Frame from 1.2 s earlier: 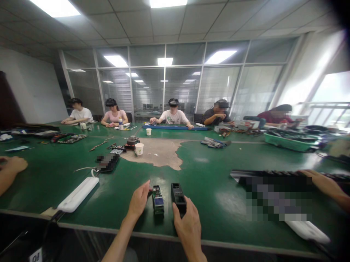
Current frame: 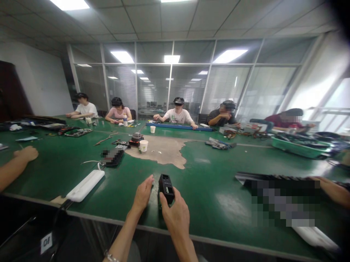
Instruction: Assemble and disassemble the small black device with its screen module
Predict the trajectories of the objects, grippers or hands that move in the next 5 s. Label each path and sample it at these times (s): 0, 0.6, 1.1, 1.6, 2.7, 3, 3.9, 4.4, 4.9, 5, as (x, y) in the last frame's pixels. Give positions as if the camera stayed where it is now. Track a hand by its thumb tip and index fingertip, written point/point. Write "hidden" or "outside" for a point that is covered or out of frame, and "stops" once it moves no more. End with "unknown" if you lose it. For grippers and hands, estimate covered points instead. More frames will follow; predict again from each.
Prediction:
black plastic device casing: (167, 188) (164, 194) (163, 190) (171, 179) (180, 193) (179, 187) (163, 188) (162, 191) stops
left hand: (151, 179)/(154, 175) (152, 180)/(155, 176) (153, 180)/(156, 177) (152, 180)/(155, 177) (145, 182)/(146, 175) (148, 184)/(149, 177) (150, 184)/(150, 178) (150, 183)/(150, 177) (150, 185)/(153, 180) (150, 185)/(153, 180)
right hand: (165, 194)/(171, 187) (161, 201)/(170, 191) (160, 197)/(168, 190) (168, 188)/(174, 181) (178, 199)/(184, 192) (177, 194)/(183, 188) (161, 194)/(168, 188) (158, 197)/(170, 188) (159, 198)/(166, 190) (160, 197)/(166, 190)

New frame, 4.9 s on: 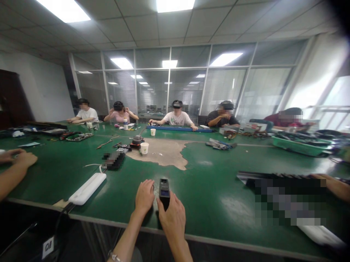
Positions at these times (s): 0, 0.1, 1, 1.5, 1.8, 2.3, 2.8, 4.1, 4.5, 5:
black plastic device casing: (165, 193) (164, 192) (182, 195) (183, 195) (185, 196) (185, 195) (180, 189) (164, 194) (163, 191) (180, 190)
left hand: (152, 187)/(155, 181) (152, 186)/(155, 182) (158, 189)/(159, 184) (158, 191)/(161, 185) (155, 189)/(158, 185) (150, 186)/(153, 180) (149, 186)/(154, 181) (151, 186)/(155, 180) stops
right hand: (161, 199)/(168, 191) (162, 198)/(167, 190) (179, 203)/(188, 194) (182, 202)/(190, 195) (183, 202)/(191, 196) (183, 201)/(190, 197) (179, 195)/(185, 190) (160, 201)/(168, 194) (161, 198)/(167, 190) (178, 196)/(184, 189)

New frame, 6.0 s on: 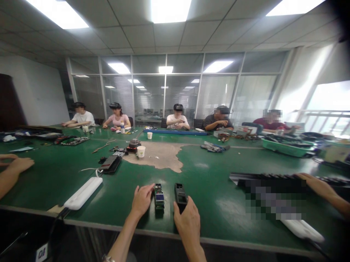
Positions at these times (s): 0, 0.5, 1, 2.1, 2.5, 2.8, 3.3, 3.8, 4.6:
black plastic device casing: (180, 196) (166, 187) (159, 191) (158, 195) (172, 189) (177, 196) (177, 197) (169, 189) (160, 195)
right hand: (177, 202)/(188, 196) (164, 192)/(171, 186) (157, 196)/(163, 190) (156, 200)/(162, 194) (171, 195)/(177, 188) (176, 203)/(183, 196) (175, 204)/(184, 197) (169, 196)/(174, 191) (158, 200)/(164, 194)

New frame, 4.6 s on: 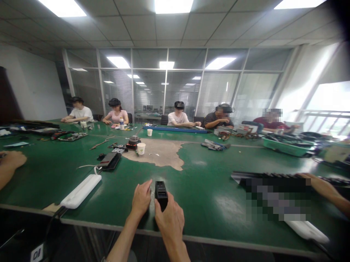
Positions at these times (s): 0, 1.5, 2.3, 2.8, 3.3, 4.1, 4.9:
black plastic device casing: (161, 194) (180, 197) (182, 198) (164, 190) (162, 193) (163, 198) (163, 192)
left hand: (149, 189)/(152, 181) (156, 191)/(157, 187) (155, 191)/(156, 187) (150, 189)/(153, 182) (150, 189)/(153, 183) (154, 189)/(155, 185) (154, 189)/(155, 186)
right hand: (160, 200)/(165, 193) (178, 206)/(186, 197) (180, 205)/(187, 199) (162, 195)/(169, 188) (160, 200)/(166, 194) (158, 205)/(169, 196) (161, 198)/(168, 189)

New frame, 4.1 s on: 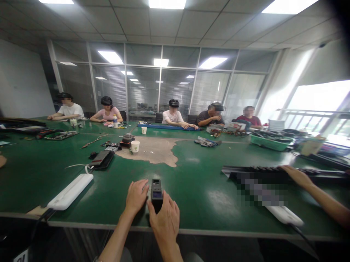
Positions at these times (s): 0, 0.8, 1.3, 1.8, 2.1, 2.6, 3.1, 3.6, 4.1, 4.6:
black plastic device casing: (157, 194) (157, 188) (174, 189) (175, 194) (175, 194) (161, 186) (156, 190) (158, 192) (158, 189) (173, 185)
right hand: (152, 201)/(163, 192) (155, 194)/(162, 185) (171, 195)/(178, 187) (172, 201)/(183, 193) (172, 202)/(181, 194) (160, 193)/(166, 186) (155, 198)/(159, 191) (154, 199)/(166, 190) (155, 196)/(161, 190) (172, 192)/(176, 185)

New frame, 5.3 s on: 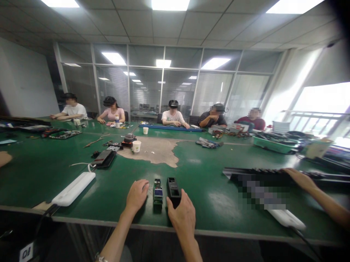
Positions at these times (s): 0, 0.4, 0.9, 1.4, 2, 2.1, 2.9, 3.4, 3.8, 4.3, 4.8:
black plastic device casing: (173, 191) (173, 191) (171, 183) (158, 186) (157, 190) (157, 190) (158, 186) (175, 186) (176, 191) (176, 192) (175, 187)
right hand: (171, 198)/(183, 190) (171, 198)/(182, 190) (169, 190)/(174, 184) (156, 189)/(161, 186) (156, 197)/(163, 189) (155, 198)/(163, 190) (156, 190)/(161, 185) (174, 191)/(179, 185) (174, 196)/(180, 190) (172, 197)/(185, 190) (172, 191)/(178, 186)

